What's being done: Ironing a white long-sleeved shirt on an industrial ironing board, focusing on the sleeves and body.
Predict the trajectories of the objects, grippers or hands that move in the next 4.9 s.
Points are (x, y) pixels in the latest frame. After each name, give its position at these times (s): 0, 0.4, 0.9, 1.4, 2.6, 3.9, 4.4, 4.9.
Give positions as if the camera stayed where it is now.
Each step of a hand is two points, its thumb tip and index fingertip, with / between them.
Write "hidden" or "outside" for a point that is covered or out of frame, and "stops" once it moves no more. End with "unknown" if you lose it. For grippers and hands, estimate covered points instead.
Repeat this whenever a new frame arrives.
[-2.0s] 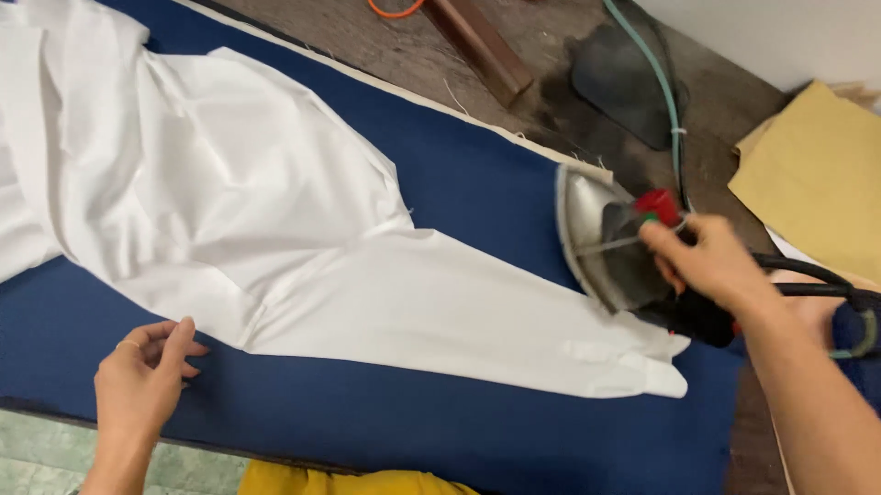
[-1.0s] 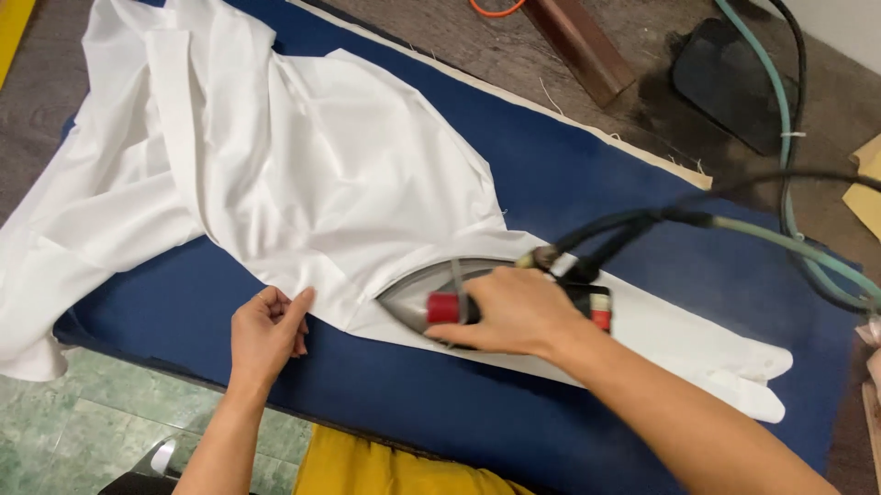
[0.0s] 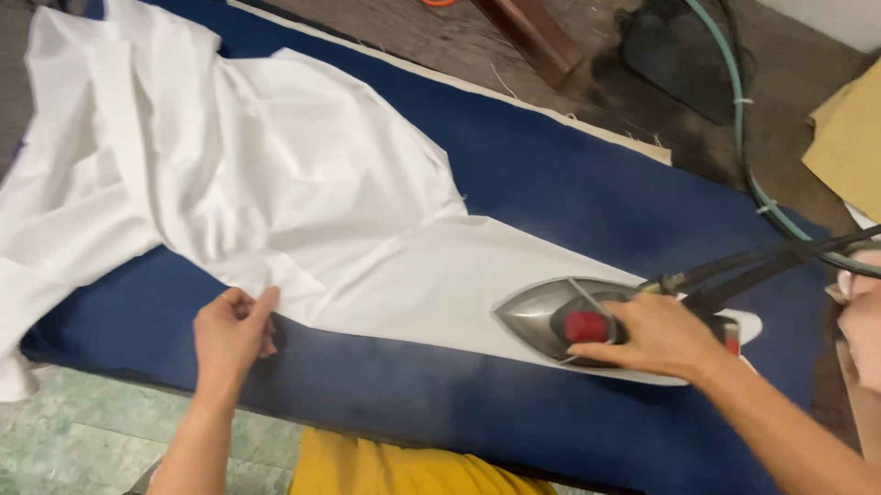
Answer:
white long-sleeved shirt: (310, 206) (310, 206) (310, 206) (310, 206) (313, 207) (152, 408) (362, 244) (399, 268)
steam iron with black handle: (606, 326) (435, 309) (642, 162) (680, 110) (688, 112) stops
left hand: (275, 293)/(260, 330) (280, 290)/(266, 325) (279, 285)/(272, 327) (269, 301)/(259, 340) (188, 221)/(173, 231) unknown
right hand: (569, 355)/(608, 343) (387, 345)/(448, 326) (628, 112)/(651, 145) (695, 51)/(703, 85) (732, 369)/(736, 359) (597, 264)/(593, 260) (806, 361)/(809, 362) (729, 355)/(711, 348)

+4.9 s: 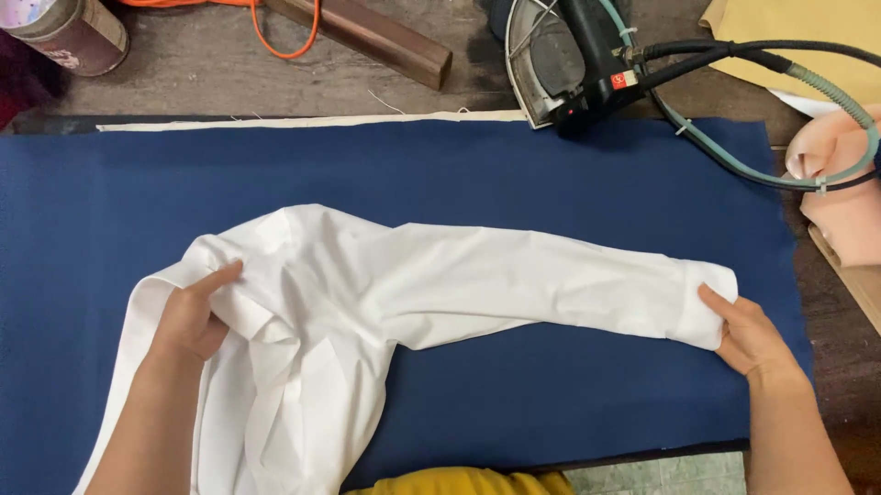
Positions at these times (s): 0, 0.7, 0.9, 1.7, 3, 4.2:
white long-sleeved shirt: (337, 323) (330, 312) (329, 326) (335, 336) (335, 340) (321, 343)
left hand: (243, 262)/(247, 258) (217, 266)/(224, 260) (239, 280)/(247, 276) (264, 278)/(259, 276) (267, 295)/(256, 269) (245, 299)/(224, 266)
right hand: (701, 288)/(686, 285) (717, 282)/(705, 288) (710, 292)/(702, 294) (718, 299)/(727, 327) (561, 297)/(553, 274) (356, 335)/(348, 290)

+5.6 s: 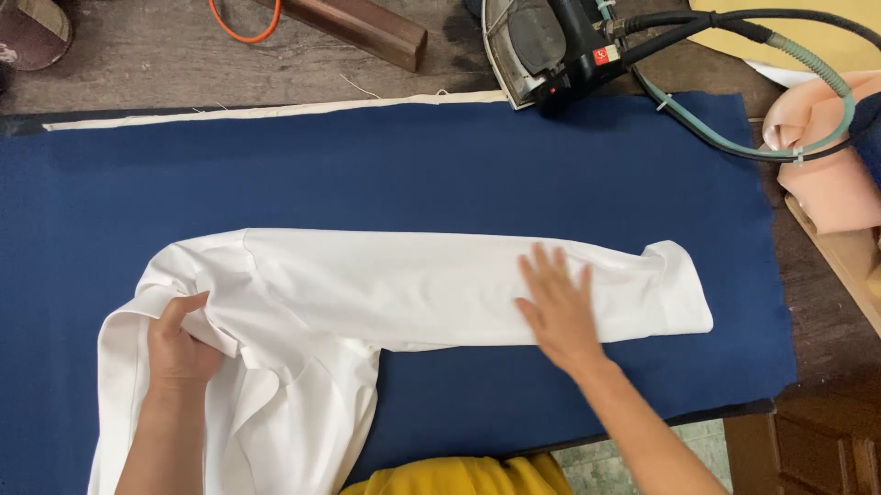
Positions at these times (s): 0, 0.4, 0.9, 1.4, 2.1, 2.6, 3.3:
white long-sleeved shirt: (317, 337) (312, 335) (319, 335) (308, 335) (297, 338) (292, 343) (301, 335)
steam iron with black handle: (546, 47) (546, 47) (539, 26) (530, 46) (535, 284) (349, 267) (535, 283)
left hand: (203, 298)/(210, 289) (198, 303)/(208, 285) (208, 294)/(197, 274) (204, 286)/(204, 274) (205, 305)/(179, 270) (204, 329)/(177, 284) (185, 314)/(179, 286)
right hand: (520, 299)/(521, 259) (544, 297)/(544, 254) (543, 9)/outside (513, 14)/(553, 35) (495, 290)/(534, 296) (269, 294)/(341, 290) (494, 298)/(532, 300)

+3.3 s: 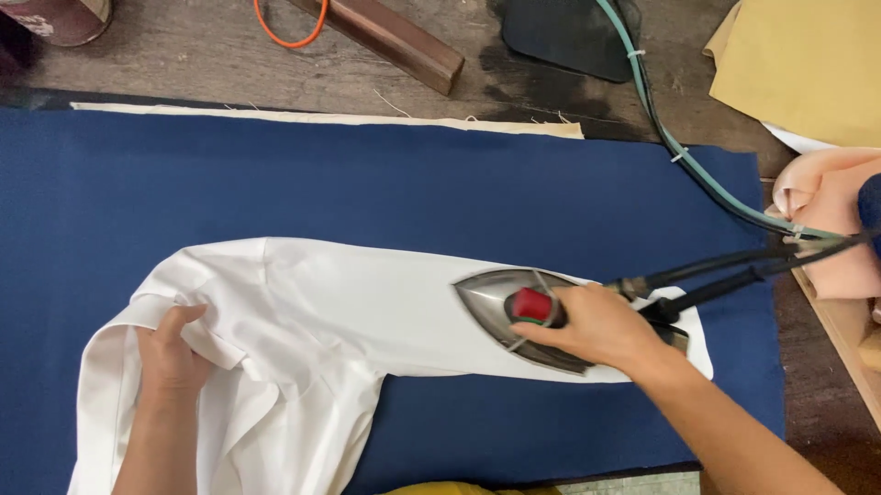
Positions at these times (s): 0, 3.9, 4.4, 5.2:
white long-sleeved shirt: (310, 344) outside (235, 322) (169, 314)
steam iron with black handle: (557, 320) (595, 118) stops
right hand: (514, 329)/(550, 335) outside (671, 275)/(664, 263) (523, 276)/(526, 271)

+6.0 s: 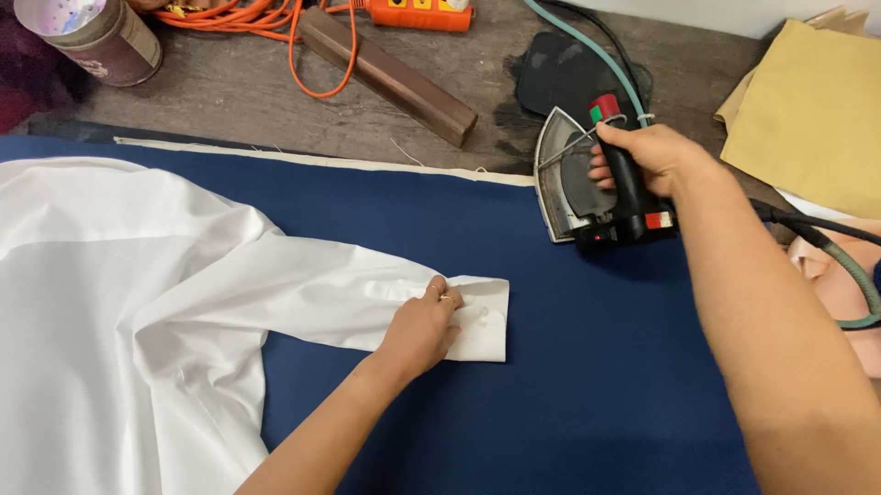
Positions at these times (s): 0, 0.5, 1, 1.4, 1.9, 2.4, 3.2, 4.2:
white long-sleeved shirt: (172, 316) (182, 313) (190, 303) (184, 309) (184, 328) (185, 327) (184, 304) (148, 332)
steam iron with black handle: (599, 182) (616, 272) (569, 318) (554, 295) (554, 401) (552, 318) (563, 286) (580, 137)
left hand: (450, 334)/(456, 309) (450, 301)/(457, 300) (457, 290)/(466, 281) (389, 290)/(387, 263) (384, 388)/(382, 385) (396, 312)/(400, 305) (402, 275)/(404, 267) (424, 394)/(429, 388)
right hand: (595, 126)/(601, 151) (605, 221)/(628, 275) (518, 319)/(558, 328) (509, 288)/(554, 298) (491, 421)/(542, 423) (504, 308)/(550, 326) (519, 261)/(558, 284) (564, 201)/(566, 199)

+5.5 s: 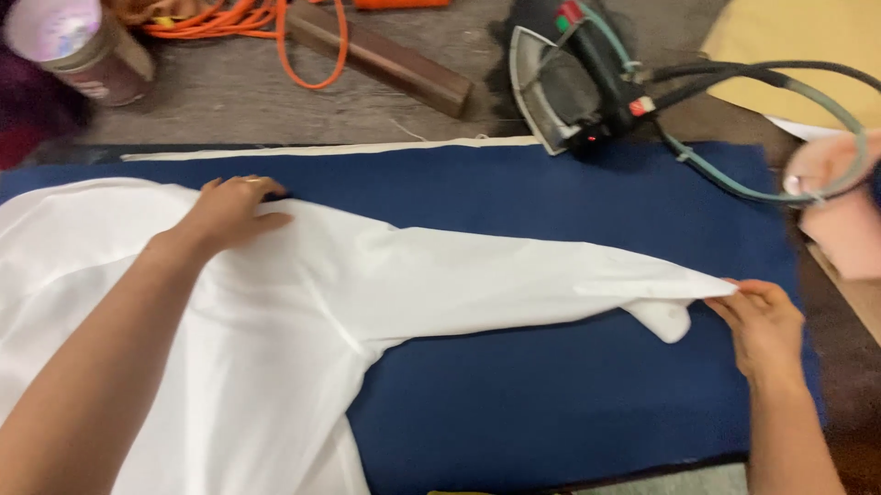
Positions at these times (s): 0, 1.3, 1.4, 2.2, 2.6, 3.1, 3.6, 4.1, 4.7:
white long-sleeved shirt: (255, 330) (279, 328) (279, 329) (262, 330) (270, 326) (274, 313) (264, 317) (251, 323) (257, 318)
left hand: (285, 217)/(280, 195) (292, 226)/(287, 195) (286, 228)/(279, 201) (386, 344)/(374, 299) (271, 217)/(267, 199) (452, 306)/(453, 257) (378, 350)/(390, 349) (387, 379)/(392, 352) (352, 250)/(307, 206)
right hand: (721, 288)/(738, 291) (644, 277)/(641, 271) (641, 284)/(638, 279) (626, 320)/(625, 304) (590, 312)/(590, 298) (543, 299)/(553, 266) (578, 352)/(578, 342) (590, 367)/(585, 349) (565, 307)/(593, 264)

